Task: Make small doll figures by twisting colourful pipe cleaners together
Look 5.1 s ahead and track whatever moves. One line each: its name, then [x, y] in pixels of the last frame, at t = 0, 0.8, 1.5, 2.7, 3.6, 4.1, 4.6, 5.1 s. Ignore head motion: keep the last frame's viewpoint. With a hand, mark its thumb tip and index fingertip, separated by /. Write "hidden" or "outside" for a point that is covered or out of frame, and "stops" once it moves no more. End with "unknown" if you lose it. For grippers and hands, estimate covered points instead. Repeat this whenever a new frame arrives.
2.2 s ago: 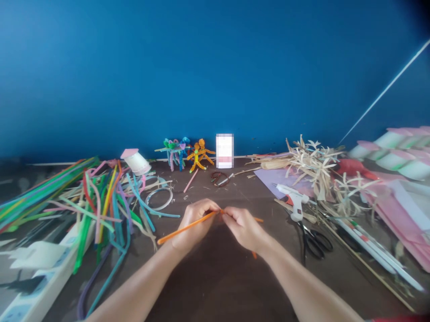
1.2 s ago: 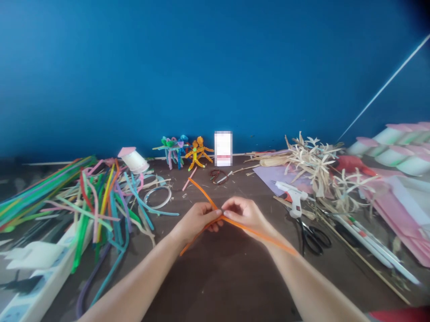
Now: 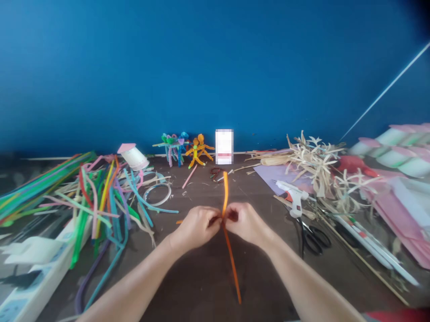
orange pipe cleaners twisted together: [224, 219] [220, 216] [223, 209] stops
left hand: [219, 221]/[220, 230] [217, 217]/[219, 223] [226, 210]/[226, 216] [224, 209]/[224, 214] [222, 210]/[223, 207] [220, 208]/[221, 210] [218, 203]/[218, 207] [220, 206]/[224, 208]
right hand: [227, 221]/[226, 224] [224, 216]/[223, 219] [223, 207]/[223, 211] [225, 210]/[229, 218] [223, 209]/[227, 214] stops

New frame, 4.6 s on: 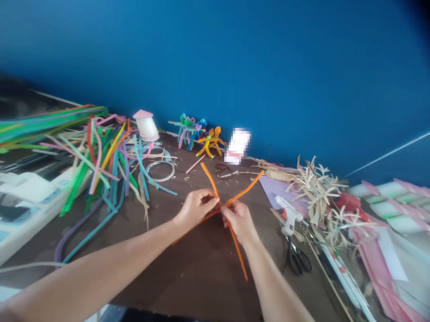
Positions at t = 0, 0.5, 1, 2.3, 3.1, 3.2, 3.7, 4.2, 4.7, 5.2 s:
orange pipe cleaners twisted together: [222, 207] [223, 205] [225, 203] [222, 201] [221, 205] [222, 206] [221, 204] [226, 200] [224, 197] [220, 205]
left hand: [220, 199]/[219, 203] [222, 202]/[225, 205] [223, 210]/[225, 209] [222, 204]/[221, 209] [222, 209]/[222, 214] [222, 208]/[221, 214] [221, 208]/[223, 211] [220, 194]/[225, 206] [217, 196]/[222, 197] [214, 199]/[229, 193]
right hand: [221, 207]/[223, 211] [221, 206]/[223, 211] [225, 201]/[225, 208] [226, 204]/[223, 202] [227, 207]/[224, 214] [228, 208]/[225, 217] [228, 207]/[224, 210] [234, 204]/[229, 203] [238, 203]/[231, 198] [221, 217]/[220, 219]

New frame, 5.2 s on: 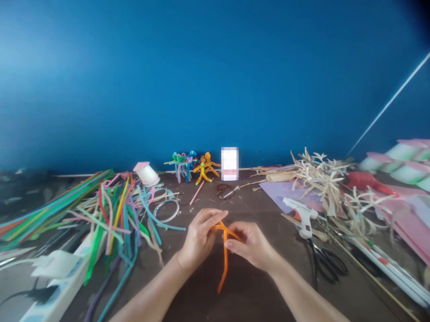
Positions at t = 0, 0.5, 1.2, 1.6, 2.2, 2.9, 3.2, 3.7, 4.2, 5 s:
orange pipe cleaners twisted together: [222, 228] [225, 231] [217, 226] [219, 229] [221, 233] [222, 237] [223, 241] [224, 248] stops
left hand: [217, 224]/[228, 214] [236, 255]/[232, 214] [229, 234]/[228, 219] [233, 243]/[229, 223] [233, 243]/[232, 241] [234, 243]/[227, 258] [241, 261]/[231, 263] [240, 277]/[230, 277] [238, 268]/[227, 276] [233, 262]/[224, 281]
right hand: [224, 241]/[226, 243] [226, 241]/[227, 238] [229, 228]/[227, 232] [228, 233]/[226, 233] [228, 232]/[231, 235] [230, 232]/[232, 237] [229, 240]/[232, 238] [228, 247]/[220, 233] [229, 243]/[219, 229] [233, 250]/[218, 230]

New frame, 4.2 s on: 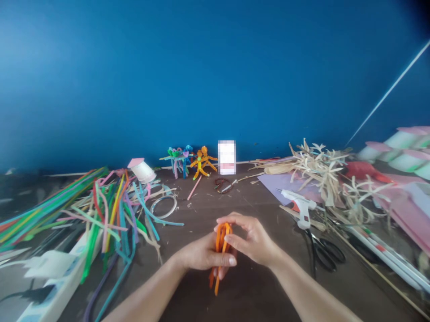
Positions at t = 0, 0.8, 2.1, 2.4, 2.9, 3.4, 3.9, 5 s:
orange pipe cleaners twisted together: [222, 242] [224, 242] [223, 235] [225, 238] [224, 235] [221, 213] [222, 216] [223, 219]
left hand: [237, 261]/[226, 269] [231, 255]/[223, 275] [231, 239]/[227, 242] [232, 243]/[226, 245] [230, 238]/[223, 243] [225, 223]/[224, 212] [216, 223]/[223, 217] [216, 223]/[220, 218]
right hand: [227, 237]/[217, 223] [231, 244]/[216, 225] [230, 238]/[229, 236] [230, 247]/[234, 243] [231, 249]/[235, 236] [231, 218]/[232, 215] [228, 216]/[230, 225] [225, 219]/[230, 230]

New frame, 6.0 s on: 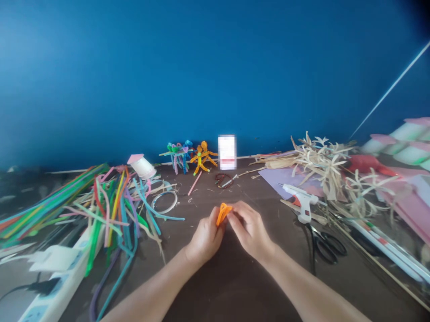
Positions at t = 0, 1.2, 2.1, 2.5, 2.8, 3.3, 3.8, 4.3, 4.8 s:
left hand: [224, 220]/[226, 217] [228, 226]/[229, 221] [227, 226]/[234, 217] [222, 216]/[229, 219] [224, 216]/[230, 224] [224, 217]/[229, 225] [225, 218]/[224, 230] [228, 215]/[229, 221] [229, 218]/[227, 228]
right hand: [229, 216]/[224, 212] [228, 228]/[219, 207] [231, 221]/[227, 203] [229, 220]/[229, 196] [233, 217]/[227, 201] [230, 221]/[226, 202] [225, 224]/[222, 216] [228, 218]/[223, 211] [227, 220]/[221, 210]

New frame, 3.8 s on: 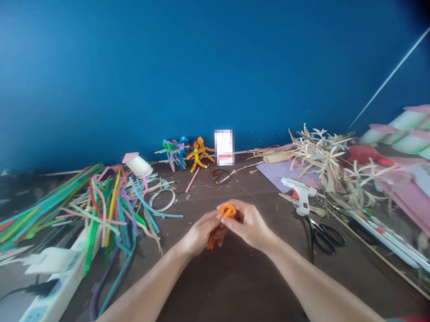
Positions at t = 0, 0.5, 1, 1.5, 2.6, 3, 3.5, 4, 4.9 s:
left hand: [223, 213]/[222, 226] [225, 210]/[226, 216] [226, 213]/[225, 223] [223, 215]/[217, 224] [220, 208]/[224, 214] [223, 211]/[225, 220] [220, 210]/[224, 217] [223, 216]/[227, 224] [226, 218]/[231, 223]
right hand: [222, 219]/[219, 211] [226, 214]/[221, 207] [225, 216]/[219, 205] [222, 217]/[218, 210] [226, 210]/[227, 211] [226, 211]/[225, 215] [222, 219]/[227, 211] [225, 214]/[228, 217] [225, 220]/[223, 217]

